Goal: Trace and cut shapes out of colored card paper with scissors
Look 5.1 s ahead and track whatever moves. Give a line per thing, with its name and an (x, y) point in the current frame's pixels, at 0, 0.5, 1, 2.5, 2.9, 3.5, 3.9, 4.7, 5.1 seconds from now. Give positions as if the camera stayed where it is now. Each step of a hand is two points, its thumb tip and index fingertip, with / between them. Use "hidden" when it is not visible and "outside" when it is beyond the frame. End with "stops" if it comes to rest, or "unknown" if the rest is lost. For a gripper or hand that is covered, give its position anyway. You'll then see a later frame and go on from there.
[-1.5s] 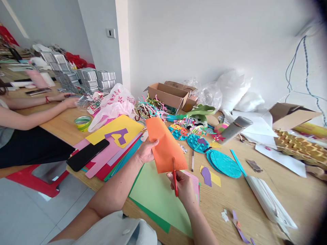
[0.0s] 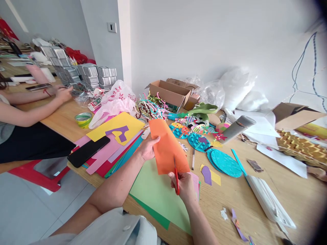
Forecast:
red-handled scissors: (176, 176) (177, 176) (178, 175) (177, 176) (177, 177) (177, 175) (177, 175) (188, 178) (186, 178)
left hand: (160, 138)/(164, 136) (161, 139)/(165, 135) (162, 140)/(165, 135) (163, 142)/(165, 136) (164, 143)/(166, 138) (165, 144)/(168, 140) (164, 143)/(166, 138) (158, 141)/(162, 136) (159, 142)/(163, 136)
right hand: (168, 169)/(173, 186) (169, 171)/(173, 186) (169, 171)/(173, 185) (167, 173)/(172, 185) (168, 173)/(172, 181) (169, 171)/(173, 181) (169, 171)/(174, 187) (179, 176)/(183, 183) (176, 177)/(184, 183)

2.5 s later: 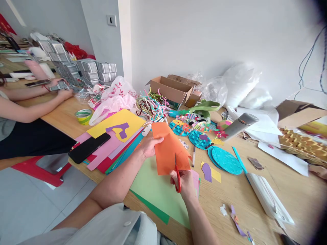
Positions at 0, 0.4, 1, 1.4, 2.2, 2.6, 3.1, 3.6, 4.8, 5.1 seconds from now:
red-handled scissors: (177, 173) (177, 173) (178, 172) (177, 172) (188, 175) (187, 174) (186, 175) (186, 177) (190, 178) (191, 178)
orange card sheet: (169, 149) (169, 149) (169, 150) (168, 148) (164, 145) (165, 146) (166, 147) (165, 149) (165, 155) (163, 156)
left hand: (164, 139)/(165, 133) (164, 140)/(166, 135) (165, 141)/(169, 137) (164, 140)/(167, 135) (159, 138)/(163, 133) (160, 139)/(163, 133) (161, 140)/(164, 135) (161, 142)/(165, 137) (161, 146)/(167, 142) (162, 147)/(167, 143)
right hand: (168, 170)/(173, 181) (168, 170)/(172, 178) (169, 168)/(174, 178) (169, 168)/(174, 183) (179, 172)/(183, 180) (176, 173)/(184, 179) (175, 176)/(186, 182) (176, 178)/(186, 186) (180, 180)/(190, 191) (181, 185)/(192, 190)

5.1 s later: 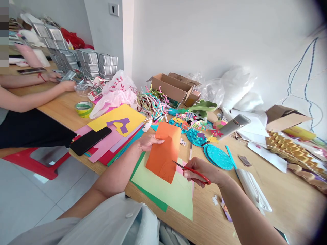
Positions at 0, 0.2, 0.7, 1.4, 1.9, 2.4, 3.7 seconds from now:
red-handled scissors: (190, 171) (189, 171) (188, 170) (186, 170) (187, 171) (185, 170) (200, 168)
orange card sheet: (165, 150) (165, 150) (165, 150) (166, 150) (165, 151) (165, 150) (163, 141)
right hand: (182, 176)/(191, 182) (181, 175)/(190, 182) (179, 174)/(188, 179) (178, 174)/(186, 179) (179, 176)/(189, 181) (176, 176)/(190, 178) (191, 167)/(194, 177)

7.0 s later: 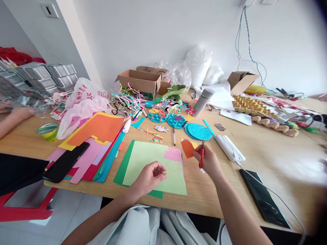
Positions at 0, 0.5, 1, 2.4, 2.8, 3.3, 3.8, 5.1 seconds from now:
red-handled scissors: (202, 154) (199, 159) (199, 182) (190, 177) (197, 177) (185, 195) (171, 179) (166, 171)
light green card sheet: (153, 162) (153, 162) (153, 162) (152, 167) (150, 169) (145, 151) (148, 134) (148, 138)
left hand: (168, 175)/(165, 173) (159, 195)/(157, 193) (157, 190)/(158, 192) (164, 191)/(161, 193) (159, 177)/(174, 181) (137, 146)/(145, 141) (138, 132)/(144, 128) (139, 132)/(146, 129)
right hand: (193, 152)/(196, 153) (192, 157)/(196, 156) (188, 177)/(194, 180) (184, 175)/(188, 178) (181, 171)/(187, 176) (171, 192)/(174, 193) (161, 175)/(169, 185) (156, 168)/(169, 176)

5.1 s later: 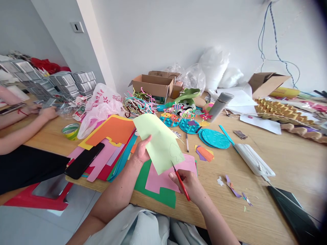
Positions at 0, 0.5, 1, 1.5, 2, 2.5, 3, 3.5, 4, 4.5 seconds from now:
left hand: (152, 136)/(159, 133) (153, 136)/(159, 133) (154, 137)/(159, 133) (155, 138)/(161, 136) (155, 138)/(162, 135) (156, 138)/(163, 136) (155, 138)/(164, 137) (157, 139)/(165, 139) stops
right hand: (168, 175)/(182, 184) (169, 175)/(179, 184) (168, 173)/(179, 183) (166, 173)/(175, 182) (166, 173)/(176, 182) (167, 171)/(173, 180) (167, 171)/(172, 180) (170, 170)/(172, 183) stops

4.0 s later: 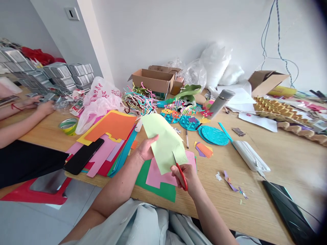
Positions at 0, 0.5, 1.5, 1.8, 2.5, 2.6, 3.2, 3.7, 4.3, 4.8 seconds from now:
red-handled scissors: (180, 171) (179, 169) (178, 170) (178, 169) (178, 168) (178, 169) (199, 189) (207, 164) (201, 161) (200, 161)
light green card sheet: (163, 142) (163, 141) (165, 144) (167, 146) (168, 147) (168, 148) (165, 146) (167, 149) stops
right hand: (167, 166)/(173, 177) (170, 164)/(172, 178) (169, 165)/(176, 181) (170, 165)/(176, 181) (170, 162)/(174, 178) (169, 163)/(173, 177) (187, 192)/(198, 195) (198, 171)/(213, 169) (193, 170)/(207, 167) (192, 171)/(207, 166)

